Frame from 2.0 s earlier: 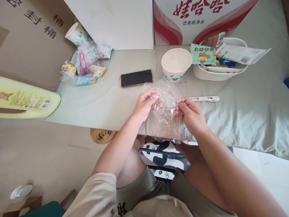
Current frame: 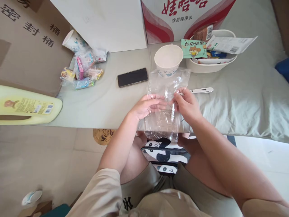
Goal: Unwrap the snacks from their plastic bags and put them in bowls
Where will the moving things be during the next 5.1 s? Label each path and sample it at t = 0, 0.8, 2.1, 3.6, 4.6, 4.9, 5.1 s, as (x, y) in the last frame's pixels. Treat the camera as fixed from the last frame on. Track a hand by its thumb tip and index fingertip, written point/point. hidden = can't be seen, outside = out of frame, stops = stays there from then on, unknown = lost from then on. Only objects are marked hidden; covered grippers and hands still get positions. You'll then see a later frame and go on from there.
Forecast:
clear plastic bag: (165, 104) (168, 105) (165, 103) hidden hidden hidden (172, 59)
left hand: (159, 99)/(162, 98) (152, 102)/(154, 102) (153, 95)/(152, 99) (175, 45)/(180, 45) (164, 72)/(167, 75) unknown
right hand: (170, 91)/(176, 95) (180, 93)/(178, 101) (179, 97)/(176, 103) (193, 89)/(189, 91) (188, 93)/(183, 95) (181, 95)/(178, 97) (173, 97)/(172, 99)

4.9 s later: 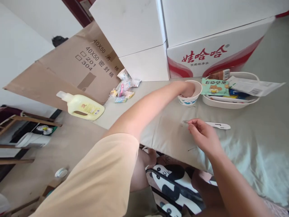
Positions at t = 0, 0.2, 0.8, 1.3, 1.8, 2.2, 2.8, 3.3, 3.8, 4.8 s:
clear plastic bag: (135, 83) (135, 83) (141, 82) (168, 120) (172, 119) (175, 118) (174, 117) (176, 117) (175, 116) (177, 119)
brown and white snack packet: (135, 83) (135, 83) (141, 82) (167, 120) (171, 119) (175, 118) (174, 117) (176, 117) (175, 117) (177, 120)
white utility knife: (213, 125) (213, 125) (213, 125) (203, 122) (211, 114) (191, 116) (189, 124) (188, 121) (187, 118) (212, 124)
right hand: (189, 125)/(187, 126) (181, 125)/(181, 126) (175, 123)/(175, 126) (200, 129)/(195, 120) (211, 125)/(208, 120) (178, 124)/(182, 122) (184, 123)/(181, 119) (187, 123)/(186, 128) (186, 125)/(185, 123) (190, 129)/(192, 114)

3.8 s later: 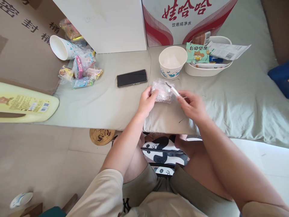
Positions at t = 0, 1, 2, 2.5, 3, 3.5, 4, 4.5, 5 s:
clear plastic bag: (163, 91) (168, 94) (169, 101) (162, 102) (154, 103) (157, 105) (155, 108) (159, 130) (157, 129)
brown and white snack packet: (163, 92) (167, 95) (169, 99) (172, 106) (177, 103) (225, 47) (216, 51) stops
white utility knife: (175, 92) (196, 94) stops
left hand: (158, 89)/(159, 89) (160, 95)/(162, 89) (158, 95)/(155, 99) (141, 81)/(140, 90) (129, 83)/(126, 89) (138, 82)/(134, 89) (133, 85)/(130, 85) (143, 119)/(141, 119) (137, 118)/(130, 117)
right hand: (177, 98)/(174, 97) (180, 102)/(180, 86) (181, 104)/(174, 94) (174, 114)/(166, 102) (176, 110)/(177, 96) (218, 50)/(230, 36) (180, 117)/(177, 110) (183, 126)/(174, 118) (184, 120)/(185, 123)

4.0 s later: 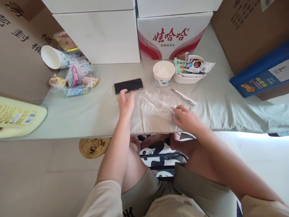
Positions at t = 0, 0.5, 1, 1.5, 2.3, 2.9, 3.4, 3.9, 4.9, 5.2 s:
clear plastic bag: (156, 108) (162, 122) (161, 119) (160, 116) (162, 114) (169, 114) (167, 111) (167, 110) (166, 109) (167, 107)
left hand: (133, 92)/(130, 92) (145, 120)/(143, 120) (140, 120)/(133, 120) (138, 113)/(133, 113) (142, 114)/(141, 103) (160, 104)/(155, 94) (164, 103)/(162, 101) (155, 99)/(155, 106) (158, 108)/(158, 101) (164, 109)/(161, 104)
right hand: (175, 116)/(172, 112) (180, 123)/(171, 117) (179, 118)/(180, 120) (180, 108)/(182, 110) (184, 122)/(180, 107) (176, 108)/(178, 111) (177, 107)/(177, 105) (184, 107)/(177, 107) (177, 108)/(179, 96) (177, 108)/(176, 95)

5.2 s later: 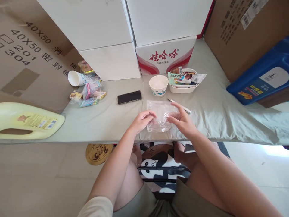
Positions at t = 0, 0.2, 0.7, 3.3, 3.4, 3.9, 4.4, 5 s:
clear plastic bag: (161, 116) (160, 117) (160, 114) (160, 84) stops
white utility knife: (182, 107) (182, 107) (182, 107) (182, 107) (182, 107) (182, 107) (182, 107) (168, 104)
clear plastic bag: hidden hidden hidden (91, 73) (112, 84) (158, 105) (150, 103) (152, 104)
blue biscuit packet: hidden hidden hidden (91, 73) (113, 83) (157, 106) (148, 104) (151, 104)
left hand: (156, 117)/(155, 113) (157, 125)/(158, 114) (156, 107)/(152, 106) (89, 74)/(88, 72) (105, 82)/(103, 80) (150, 105)/(148, 102) (147, 102)/(149, 101) (156, 110)/(150, 98)
right hand: (167, 116)/(168, 104) (166, 123)/(163, 113) (168, 116)/(169, 115) (160, 112)/(160, 113) (159, 112)/(159, 111) (160, 112)/(159, 109) (152, 119)/(149, 117) (169, 108)/(166, 111)

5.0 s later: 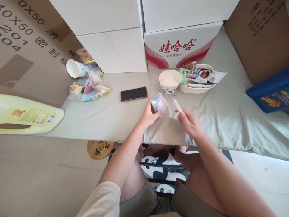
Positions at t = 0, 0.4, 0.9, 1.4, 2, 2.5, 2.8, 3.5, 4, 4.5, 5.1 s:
white utility knife: (178, 106) (172, 112) (172, 108) (181, 108) (187, 106) stops
clear plastic bag: (160, 104) (161, 103) (161, 105) (149, 98) (159, 113) (159, 117) (163, 118) (148, 129) (156, 129) (163, 120) (166, 120)
blue biscuit packet: (158, 104) (160, 103) (160, 105) (148, 98) (164, 116) (163, 119) (163, 116) (163, 119) (167, 122) (206, 94) (194, 75)
left hand: (164, 111)/(157, 97) (166, 110)/(160, 97) (166, 112)/(160, 99) (155, 102)/(143, 93) (154, 106)/(152, 104) (152, 110)/(151, 106) (144, 116)/(146, 108) (152, 122)/(151, 115) (155, 112)/(152, 113) (149, 105)/(149, 106) (151, 104)/(150, 106)
right hand: (180, 111)/(175, 113) (173, 110)/(165, 117) (171, 114)/(173, 114) (181, 112)/(180, 110) (171, 118)/(166, 113) (173, 117)/(168, 113) (185, 119)/(181, 116) (175, 127)/(170, 116) (164, 125)/(160, 115) (197, 99)/(204, 89) (198, 79)/(195, 72)

